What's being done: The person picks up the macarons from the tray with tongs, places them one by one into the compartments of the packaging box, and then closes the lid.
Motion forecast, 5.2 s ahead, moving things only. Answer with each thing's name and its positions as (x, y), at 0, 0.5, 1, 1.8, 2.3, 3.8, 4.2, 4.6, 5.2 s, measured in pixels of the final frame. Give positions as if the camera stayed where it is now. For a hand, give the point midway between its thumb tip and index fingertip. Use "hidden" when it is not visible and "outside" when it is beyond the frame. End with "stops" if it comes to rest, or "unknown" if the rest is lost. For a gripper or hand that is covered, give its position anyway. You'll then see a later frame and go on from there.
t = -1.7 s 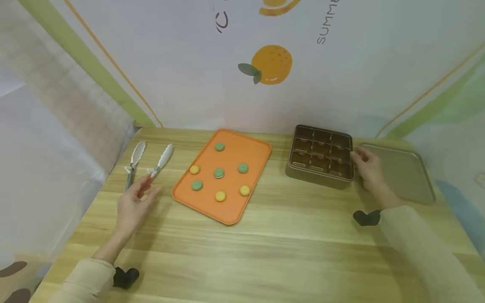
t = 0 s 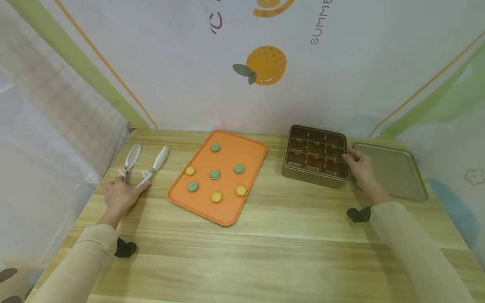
white-tipped metal tongs: (136, 175) (137, 175) (151, 183) (167, 202) (164, 203) (163, 203) (164, 202) (164, 202) (192, 181)
green macaron: (192, 186) (192, 186) (192, 186) (192, 186) (192, 186) (192, 184) (193, 184) (192, 184) (220, 165)
left hand: (133, 184) (131, 182) (146, 194) (157, 210) (153, 211) (151, 211) (151, 212) (151, 211) (178, 191)

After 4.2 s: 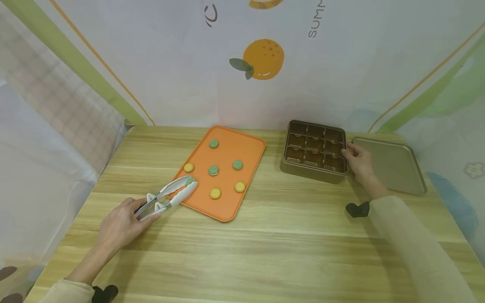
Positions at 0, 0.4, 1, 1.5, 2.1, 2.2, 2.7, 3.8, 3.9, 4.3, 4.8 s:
white-tipped metal tongs: (161, 199) (162, 199) (189, 178) (245, 161) (273, 157) (273, 156) (271, 158) (190, 181) stops
green macaron: (191, 181) (191, 181) (218, 162) (270, 150) (297, 146) (297, 149) hidden (293, 160) stops
left hand: (149, 209) (149, 209) (176, 188) (233, 170) (261, 163) (262, 162) (259, 165) (178, 190) (176, 191) stops

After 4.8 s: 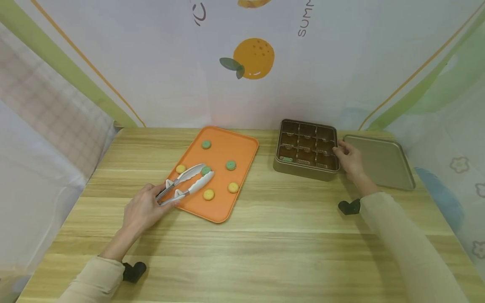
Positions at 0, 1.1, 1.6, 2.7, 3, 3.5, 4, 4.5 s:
white-tipped metal tongs: (180, 186) (180, 187) (179, 188) (181, 184) (195, 175) (246, 160) (289, 157) (293, 161)
green macaron: (205, 171) (203, 171) (201, 172) (203, 168) (218, 160) (268, 148) (308, 148) (311, 151)
left hand: (166, 195) (167, 196) (167, 195) (170, 191) (183, 184) (236, 167) (278, 164) (282, 166)

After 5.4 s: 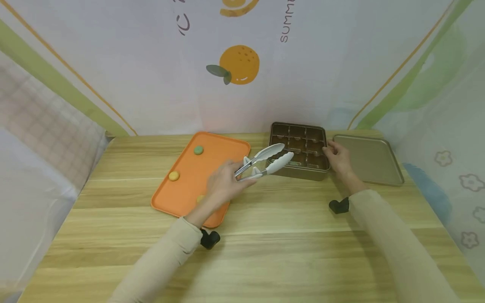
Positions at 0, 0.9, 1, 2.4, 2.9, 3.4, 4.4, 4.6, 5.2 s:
white-tipped metal tongs: (258, 166) (197, 179) (197, 179) (197, 181) (212, 173) (254, 163) (294, 162) stops
green macaron: hidden hidden hidden (222, 168) (239, 158) (282, 150) (320, 153) (321, 155) (317, 159)
left hand: (248, 175) (186, 189) (185, 189) (184, 189) (201, 181) (244, 169) (283, 167) stops

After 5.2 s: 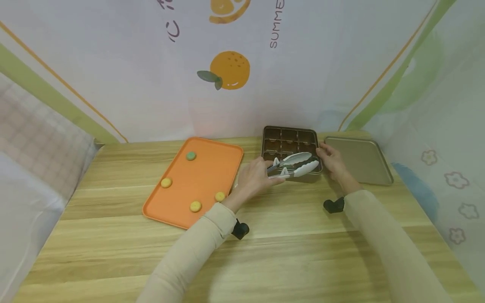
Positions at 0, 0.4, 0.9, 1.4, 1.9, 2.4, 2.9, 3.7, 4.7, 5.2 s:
white-tipped metal tongs: (287, 167) (273, 169) (221, 170) (175, 172) (167, 171) (168, 170) (169, 169) (171, 169) (170, 170) (175, 166)
left hand: (275, 172) (264, 176) (213, 180) (167, 182) (157, 179) (158, 178) (160, 177) (162, 179) (161, 178) (168, 171)

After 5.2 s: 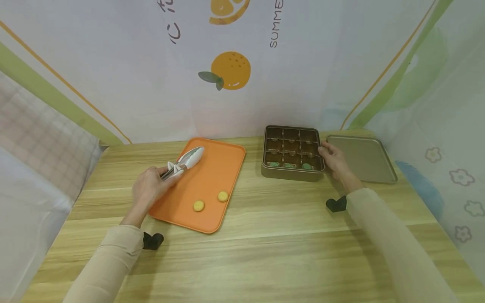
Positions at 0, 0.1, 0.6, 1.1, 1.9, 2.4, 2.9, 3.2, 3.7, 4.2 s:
white-tipped metal tongs: (178, 167) (183, 164) (222, 153) (258, 147) (261, 151) (250, 153) (230, 175) (214, 194) (183, 218) (169, 226)
green macaron: (196, 151) (201, 149) (241, 137) (275, 134) (277, 140) (274, 151) stops
left hand: (171, 172) (175, 170) (215, 161) (250, 154) (252, 159) (243, 162) (221, 185) (205, 203) (173, 226) (159, 234)

